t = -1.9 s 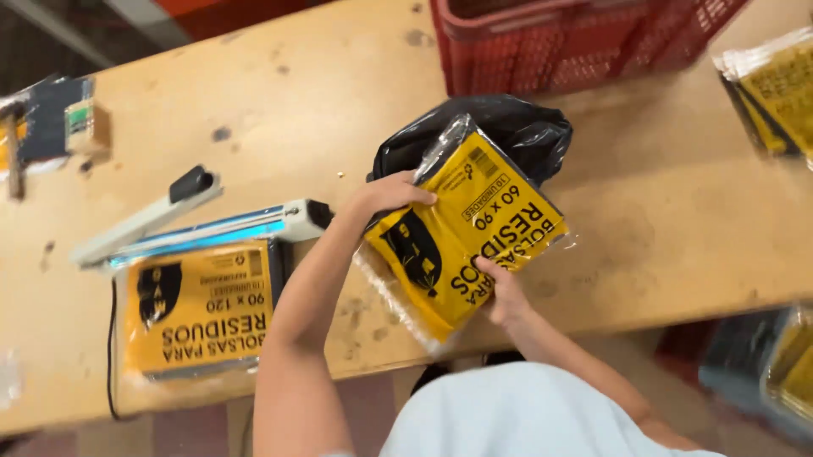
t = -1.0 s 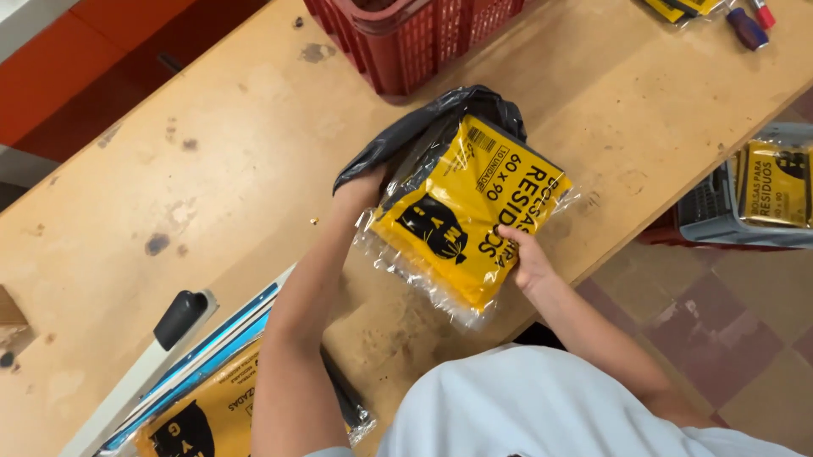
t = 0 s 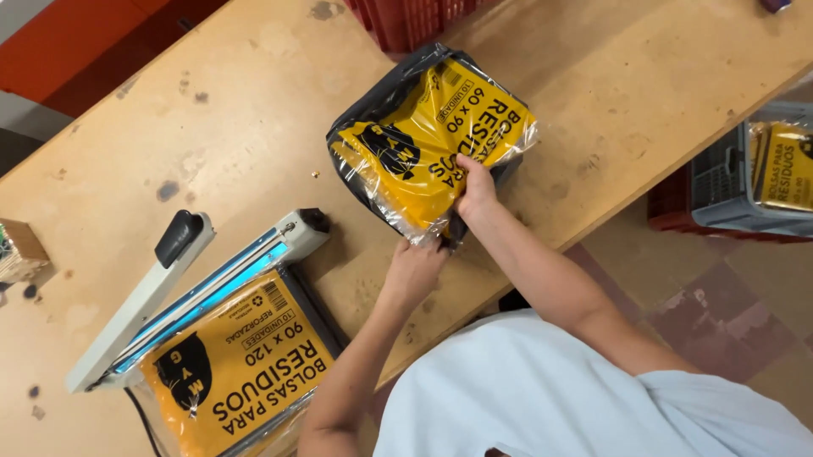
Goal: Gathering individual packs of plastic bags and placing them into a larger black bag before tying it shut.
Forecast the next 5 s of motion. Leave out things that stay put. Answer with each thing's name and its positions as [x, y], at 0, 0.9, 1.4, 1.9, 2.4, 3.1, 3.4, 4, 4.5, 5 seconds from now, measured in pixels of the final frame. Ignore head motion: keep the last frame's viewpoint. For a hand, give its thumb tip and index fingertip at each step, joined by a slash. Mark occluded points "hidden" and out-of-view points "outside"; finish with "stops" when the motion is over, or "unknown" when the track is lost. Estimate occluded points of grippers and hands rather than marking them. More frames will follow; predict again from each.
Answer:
yellow 60x90 bag packs: [432, 146] [396, 161] [378, 177] [467, 105] [467, 105] [467, 105] [469, 118] [479, 108] [510, 131] [506, 117]
large black plastic bag: [413, 140] [427, 127] [449, 100] [460, 86] outside outside [640, 1] outside [596, 44] [619, 5]
left hand: [436, 277]/[443, 256] [525, 134]/[513, 142] [515, 153]/[506, 157] [334, 93]/[327, 93] outside/[417, 4] [644, 99]/[611, 44] [594, 136]/[587, 142] [667, 84]/[650, 108] outside outside
right hand: [455, 149]/[454, 155] [480, 240]/[496, 215] [539, 136]/[544, 139] [493, 187]/[504, 193] outside/[625, 4] outside [574, 70]/[537, 53] [568, 87]/[518, 74] [540, 101]/[501, 77] [559, 94]/[510, 81]

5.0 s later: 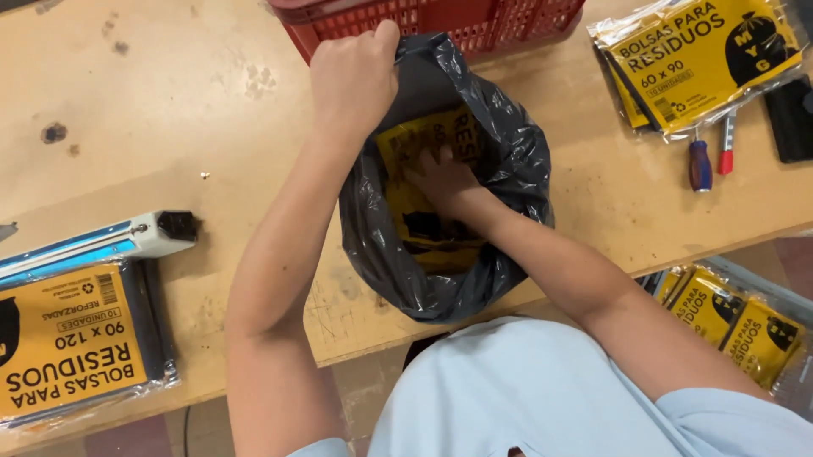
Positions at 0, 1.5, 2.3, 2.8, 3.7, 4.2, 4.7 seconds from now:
yellow 60x90 bag packs: [429, 184] [413, 150] [462, 177] hidden hidden hidden hidden
large black plastic bag: [447, 180] [439, 165] [454, 183] [452, 193] [463, 196] stops
blue-handled screwdriver: [699, 160] [699, 160] [699, 160] [699, 160] [694, 163] [688, 73] [501, 71]
left hand: [383, 54]/[378, 62] [479, 243]/[459, 238] [434, 133]/[430, 102] [469, 219]/[445, 157] [449, 190]/[457, 176] [443, 205]/[461, 171] [455, 196]/[463, 172]
right hand: [444, 203]/[405, 170] [416, 191]/[424, 157] [471, 215]/[478, 235] [471, 177]/[450, 161] [684, 183]/[710, 186] [728, 94]/[752, 64] [499, 60]/[510, 57]

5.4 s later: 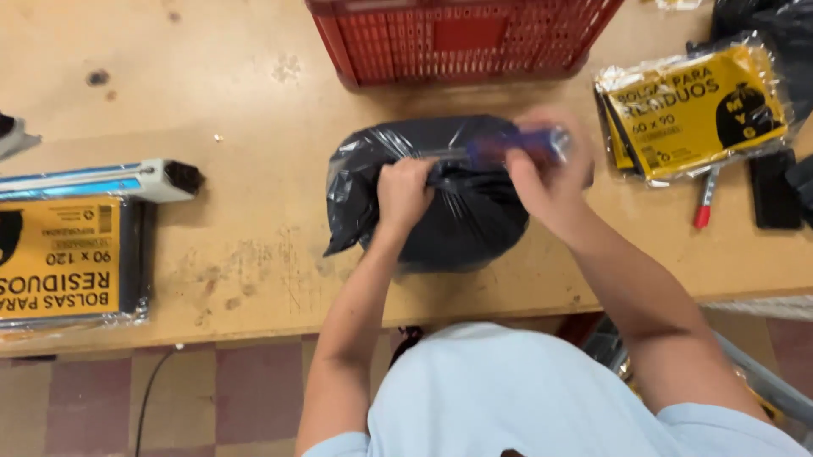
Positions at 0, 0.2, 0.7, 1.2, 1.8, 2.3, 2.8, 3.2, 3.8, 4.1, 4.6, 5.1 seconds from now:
blue-handled screwdriver: [498, 147] [474, 247] [491, 254] [626, 212] [622, 194] stops
left hand: [426, 185]/[435, 164] [426, 180]/[434, 164] [424, 172]/[426, 169] [427, 181]/[430, 173] [433, 184]/[439, 174] [378, 202]/[385, 176] [386, 164]/[387, 155] [404, 178]/[404, 171] [442, 184]/[438, 181] [438, 187]/[437, 184] [397, 170]/[399, 152] [423, 197]/[421, 187]
right hand: [505, 143]/[523, 118] [472, 272]/[478, 245] [505, 280]/[519, 244] [640, 220]/[643, 223] [517, 193]/[522, 167] [383, 202]/[383, 179] [395, 171]/[401, 171] [397, 166]/[402, 171] [406, 171]/[413, 152] [475, 169]/[472, 147] [437, 178]/[446, 183] [447, 195]/[445, 176]

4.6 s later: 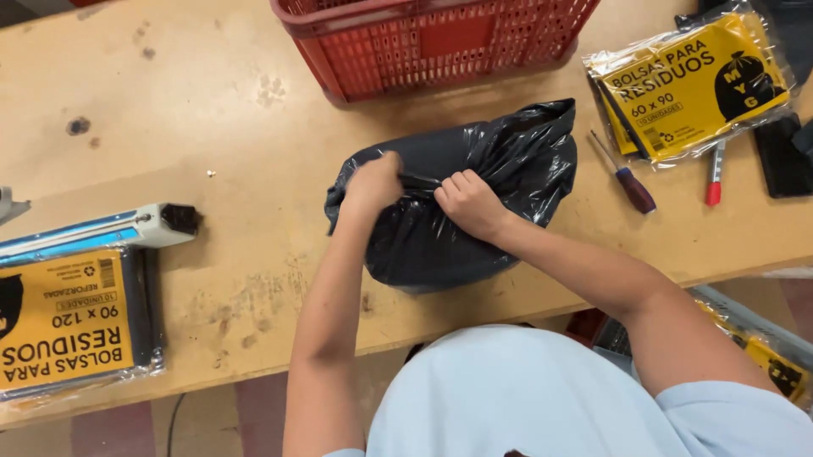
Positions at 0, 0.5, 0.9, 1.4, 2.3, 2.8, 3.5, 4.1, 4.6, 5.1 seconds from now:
large black plastic bag: [451, 203] [447, 198] [443, 198] [443, 199] [438, 190] [438, 190] [439, 194] [438, 199] [444, 210] [456, 209]
left hand: [398, 189]/[397, 170] [427, 212]/[424, 202] [415, 200]/[408, 204] [411, 210]/[395, 214] [414, 211]/[402, 225] [412, 210]/[401, 224] [414, 215]/[404, 228] [415, 216]/[401, 221] [415, 219]/[351, 178] [422, 215]/[380, 206]
right hand: [440, 191]/[450, 195] [453, 210]/[449, 190] [457, 192]/[464, 190] [458, 190]/[475, 190] [460, 196]/[472, 204] [463, 198]/[470, 207] [467, 202]/[474, 212] [457, 195]/[473, 197] [469, 192]/[521, 124] [473, 213]/[495, 213]

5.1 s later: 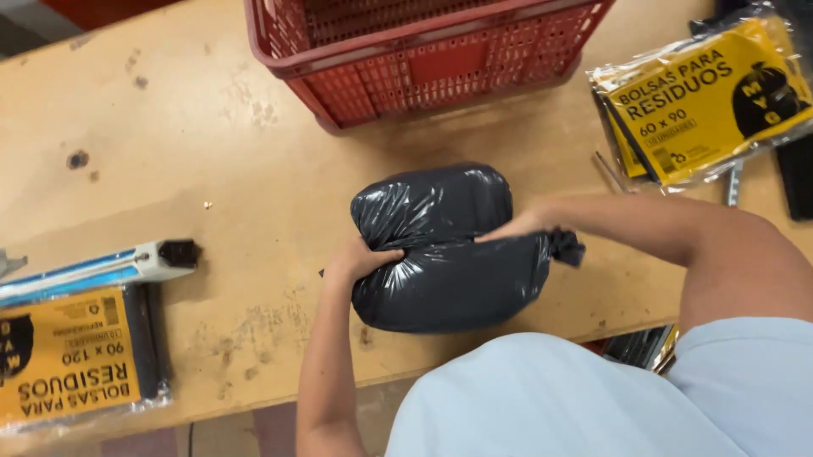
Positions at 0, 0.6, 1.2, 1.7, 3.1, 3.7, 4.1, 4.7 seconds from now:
large black plastic bag: [447, 248] [449, 274] [454, 293] [447, 286] [436, 286] stops
left hand: [411, 257]/[371, 242] [430, 327]/[405, 335] [515, 308]/[517, 331] [457, 310]/[430, 326] [442, 310]/[458, 290] [430, 296]/[432, 293] [430, 296]/[427, 285] [438, 308]/[432, 298]
right hand: [462, 259]/[488, 249] [493, 232]/[504, 250] [402, 321]/[425, 319] [406, 284]/[420, 292] [449, 281]/[443, 287] [440, 300]/[452, 303] [441, 297]/[443, 287] [449, 290]/[446, 295]

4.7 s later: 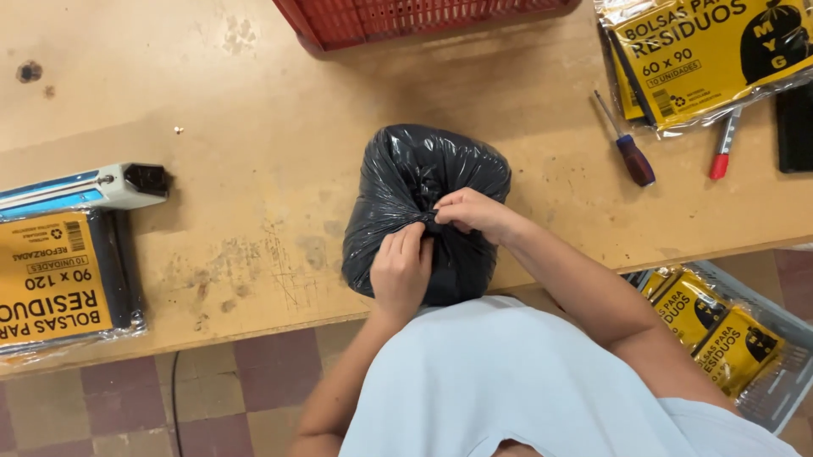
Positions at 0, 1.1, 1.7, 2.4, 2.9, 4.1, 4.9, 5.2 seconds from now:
large black plastic bag: [426, 213] [428, 211] [423, 191] [431, 174] [437, 189] [435, 213] [430, 205] [427, 205]
left hand: [426, 236]/[421, 225] [429, 245]/[418, 247] [451, 225]/[425, 233] [410, 210]/[385, 225] [416, 234]/[410, 228] [445, 210]/[430, 209] [431, 209]/[426, 210] [424, 221]/[423, 212]
right hand: [438, 220]/[435, 225] [444, 219]/[434, 226] [442, 209]/[464, 208] [466, 179]/[499, 173] [467, 169]/[466, 189] [435, 199]/[430, 200] [437, 216]/[437, 217] [432, 216]/[430, 221]

